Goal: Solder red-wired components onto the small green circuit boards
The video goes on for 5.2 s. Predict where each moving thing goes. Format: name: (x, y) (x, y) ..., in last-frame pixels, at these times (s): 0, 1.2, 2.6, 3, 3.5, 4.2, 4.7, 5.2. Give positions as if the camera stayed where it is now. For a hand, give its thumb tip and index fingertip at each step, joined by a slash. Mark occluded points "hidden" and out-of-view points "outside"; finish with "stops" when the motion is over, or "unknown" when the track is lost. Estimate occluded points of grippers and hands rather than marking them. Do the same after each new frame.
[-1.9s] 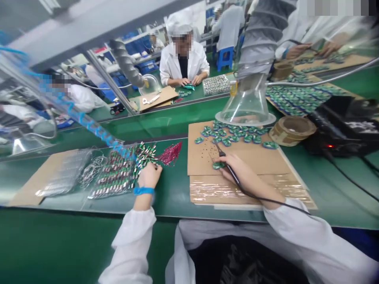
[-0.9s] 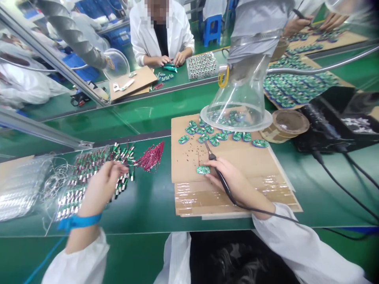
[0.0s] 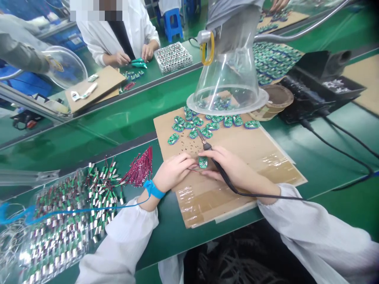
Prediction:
black soldering iron: (219, 166) (235, 163) (255, 163) (251, 167) (248, 167) (249, 167) (250, 163) (250, 154)
left hand: (194, 166)/(195, 164) (196, 167)/(196, 168) (198, 169)/(197, 172) stops
right hand: (204, 171)/(198, 155) (221, 165)/(214, 156) (242, 162)/(238, 157) (233, 168)/(235, 164) (230, 168)/(232, 165) (231, 167)/(232, 164) (237, 164)/(237, 161) (238, 154)/(234, 150)

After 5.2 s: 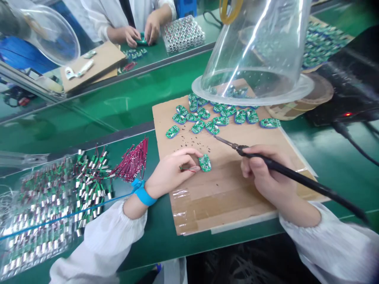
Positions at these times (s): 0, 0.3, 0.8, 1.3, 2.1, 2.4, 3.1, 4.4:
black soldering iron: (268, 163) (220, 164) (229, 164) (239, 171) (269, 160) (263, 161) (269, 160) (268, 163)
small metal component with wires: (184, 168) (169, 157) (185, 161) (199, 174) (187, 164) stops
left hand: (199, 169)/(196, 173) (184, 159)/(182, 153) (188, 165)/(192, 175) (212, 174)/(211, 171) (199, 162)/(198, 165) stops
right hand: (251, 160)/(246, 154) (212, 168)/(202, 160) (212, 166)/(206, 160) (220, 170)/(219, 171) (247, 158)/(246, 160) (242, 159)/(244, 161) (252, 155)/(252, 160) (249, 160)/(249, 163)

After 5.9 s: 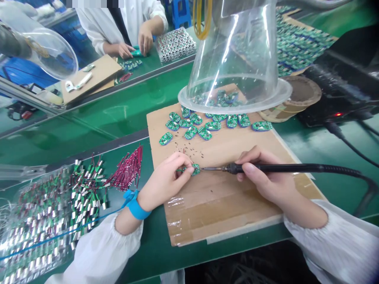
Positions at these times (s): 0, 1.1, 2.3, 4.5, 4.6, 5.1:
black soldering iron: (259, 168) (261, 168) (290, 165) hidden (208, 165) (213, 165)
small green circuit board: (166, 139) (166, 139) hidden hidden (201, 166) (197, 163)
short red wire: hidden hidden hidden (138, 162) (130, 156) (186, 169)
left hand: (191, 169)/(190, 173) (193, 171)/(191, 174) (169, 142)/(173, 130) (129, 158)/(133, 155) (129, 158)/(133, 157) (190, 169)/(188, 174)
right hand: (242, 164)/(242, 168) (243, 163)/(243, 167) (271, 154)/(254, 143) unknown

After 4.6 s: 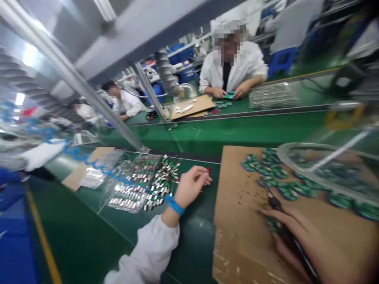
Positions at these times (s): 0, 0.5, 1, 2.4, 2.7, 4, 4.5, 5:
black soldering iron: (287, 230) (300, 236) (370, 271) (377, 274) outside (294, 235) (300, 244) (294, 238)
small green circuit board: (274, 225) (272, 218) (273, 216) (274, 215) (274, 216) (265, 215) stops
small metal component with wires: hidden hidden hidden hidden hidden hidden (174, 165) (166, 157)
short red wire: (209, 173) (258, 216) (260, 215) (262, 217) (262, 218) (252, 199) (261, 200) (263, 201)
left hand: (210, 174)/(209, 174) (264, 219)/(258, 222) (261, 218)/(259, 220) (260, 220)/(256, 224) (260, 220)/(255, 223) (225, 178)/(225, 176) (178, 165)/(177, 165) (168, 155)/(167, 155)
right hand: (279, 229)/(267, 214) (281, 231)/(272, 209) (325, 243)/(335, 225) (333, 252)/(340, 254) (339, 251)/(342, 253) (284, 226)/(264, 212) (282, 229)/(268, 215) (281, 227)/(266, 214)

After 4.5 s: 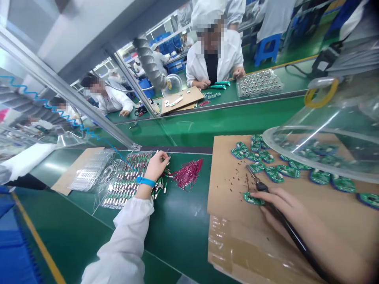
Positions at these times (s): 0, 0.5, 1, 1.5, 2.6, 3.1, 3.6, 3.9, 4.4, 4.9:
black soldering iron: (281, 218) (277, 213) (291, 215) (296, 222) (365, 228) (363, 235) (367, 235) (365, 234) (373, 232) (365, 233)
small metal component with wires: (165, 159) (156, 152) (232, 187) (246, 204) (243, 190) (244, 192) (244, 192) (245, 191) (245, 190) (250, 188)
left hand: (169, 159)/(168, 159) (157, 150)/(157, 150) (237, 186)/(234, 186) (260, 208)/(259, 207) (254, 194)/(253, 196) (254, 198)/(253, 199) (254, 197)/(253, 198) (255, 198)/(254, 199) (256, 196)/(254, 198) (258, 196)/(254, 198)
right hand: (267, 207)/(254, 196) (265, 205)/(252, 196) (269, 204)/(259, 195) (269, 209)/(265, 205) (325, 212)/(329, 205) (321, 217)/(325, 222) (323, 217)/(325, 221) (319, 215)/(322, 221) (329, 210)/(333, 222) (317, 214)/(322, 220)

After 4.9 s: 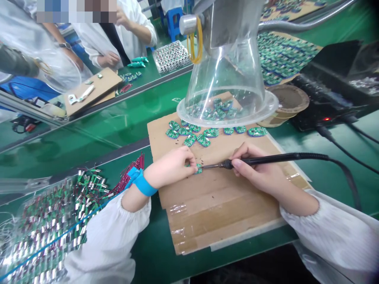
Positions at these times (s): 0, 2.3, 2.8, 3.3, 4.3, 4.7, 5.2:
black soldering iron: (253, 161) hidden (212, 172) (213, 170) (220, 179) (247, 168) (254, 170)
short red wire: hidden hidden (128, 170) (116, 169) (192, 173) (194, 180) (193, 179)
left hand: (196, 168)/(195, 171) (130, 167)/(130, 170) (130, 166)/(131, 170) (118, 164)/(119, 167) (192, 176)/(193, 178) (193, 182)/(192, 186) (192, 181)/(192, 188)

